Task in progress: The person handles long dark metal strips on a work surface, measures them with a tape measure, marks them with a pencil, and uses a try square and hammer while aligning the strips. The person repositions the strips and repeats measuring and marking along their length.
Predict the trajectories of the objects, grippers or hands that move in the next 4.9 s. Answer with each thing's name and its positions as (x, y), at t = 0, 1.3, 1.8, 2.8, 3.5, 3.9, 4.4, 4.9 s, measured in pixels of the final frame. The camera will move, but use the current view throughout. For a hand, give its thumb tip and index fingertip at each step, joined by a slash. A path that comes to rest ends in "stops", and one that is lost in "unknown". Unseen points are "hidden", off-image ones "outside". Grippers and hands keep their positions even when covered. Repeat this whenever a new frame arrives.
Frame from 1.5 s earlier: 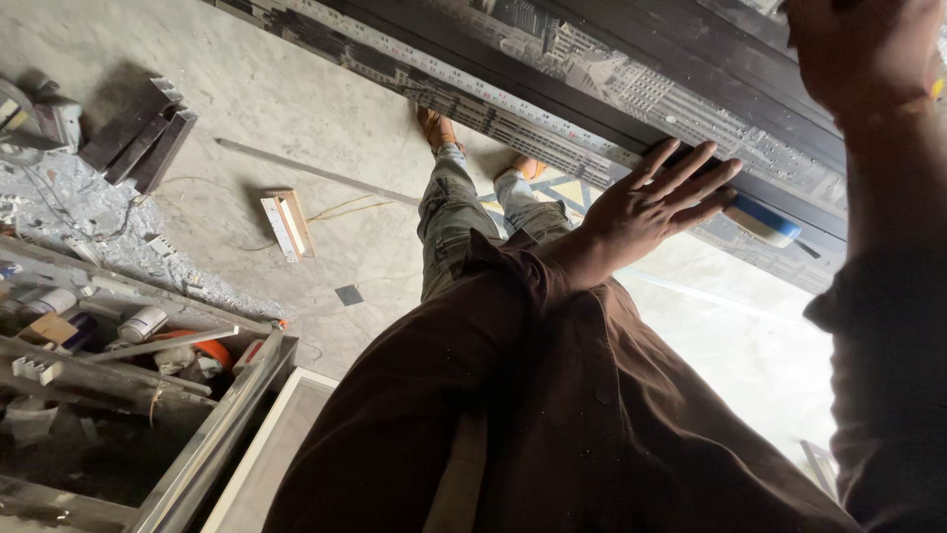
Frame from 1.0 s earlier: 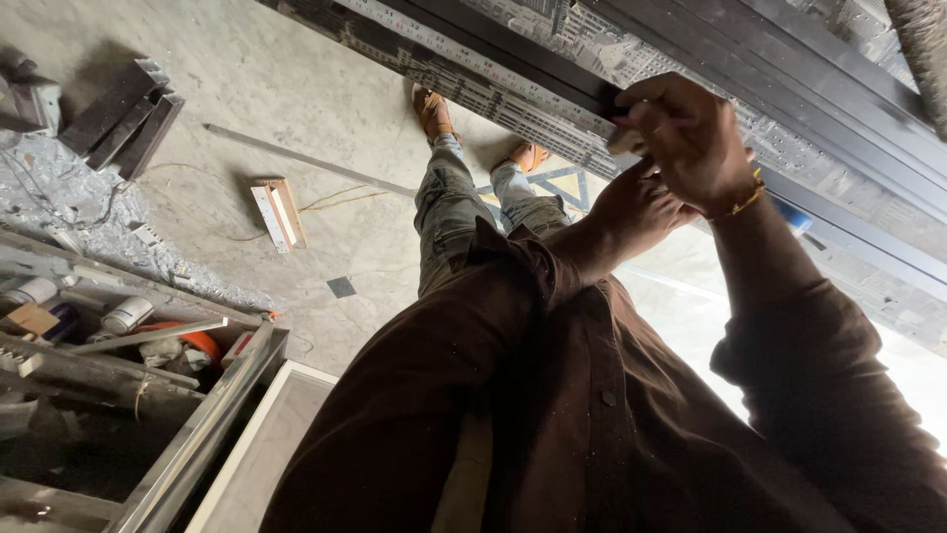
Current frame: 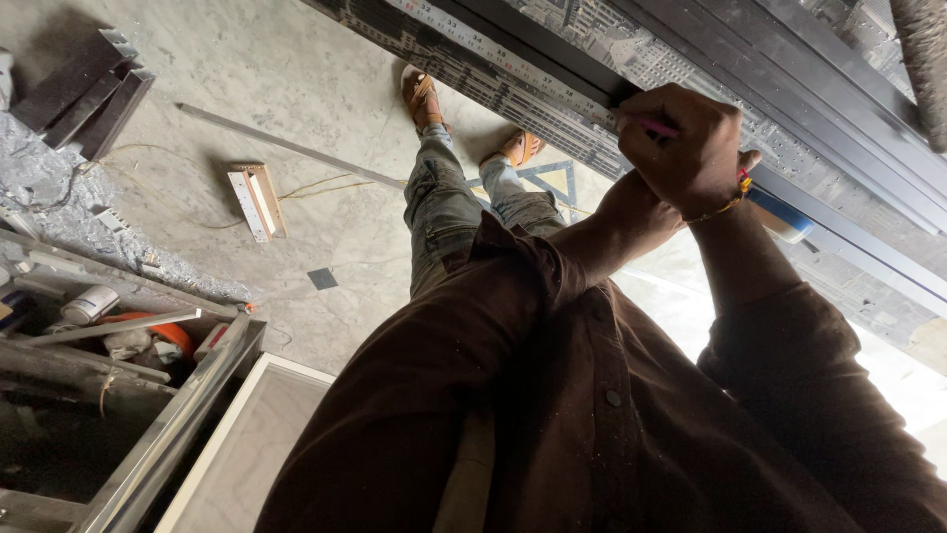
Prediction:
pink pencil: (656, 127) (690, 132) (679, 119) (680, 117) (691, 141) (686, 141) (685, 143) (699, 136)
left hand: (686, 215)/(714, 183) (680, 216)/(699, 200) (676, 216)/(691, 195) (671, 210)/(704, 189) (668, 209)/(682, 192) (660, 214)/(685, 188) (663, 217)/(677, 192) (668, 211)/(685, 196)
right hand: (632, 115)/(629, 114) (642, 120)/(661, 111) (623, 121)/(655, 102) (643, 112)/(663, 100) (673, 131)/(664, 133) (666, 133)/(659, 132) (666, 133)/(656, 127) (681, 129)/(670, 124)

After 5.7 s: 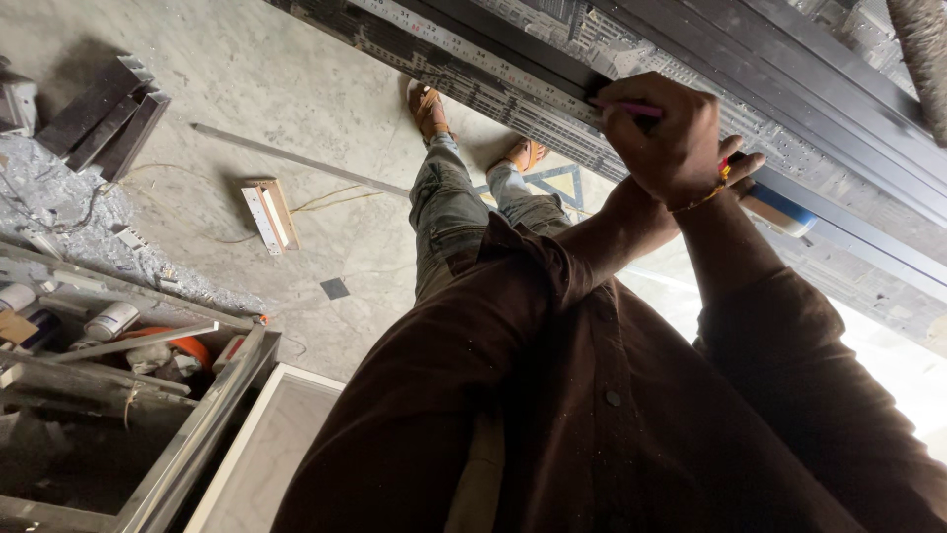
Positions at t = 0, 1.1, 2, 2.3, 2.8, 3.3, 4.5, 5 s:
pink pencil: (633, 108) (641, 108) (633, 106) (642, 98) (698, 150) (750, 199) outside (658, 94)
blue and white tape measure: (777, 210) (777, 210) (777, 210) (777, 210) (754, 205) (745, 227) outside outside
left hand: (704, 211)/(753, 190) (721, 216)/(766, 186) (716, 215)/(761, 183) (709, 209)/(756, 179) (692, 199)/(751, 172) (451, 155)/(453, 131) outside (530, 52)/(555, 22)
right hand: (614, 99)/(608, 96) (626, 99)/(614, 103) (615, 97)/(605, 95) (638, 84)/(621, 84) (728, 205)/(752, 178) (717, 240)/(726, 217) outside (602, 159)/(644, 97)

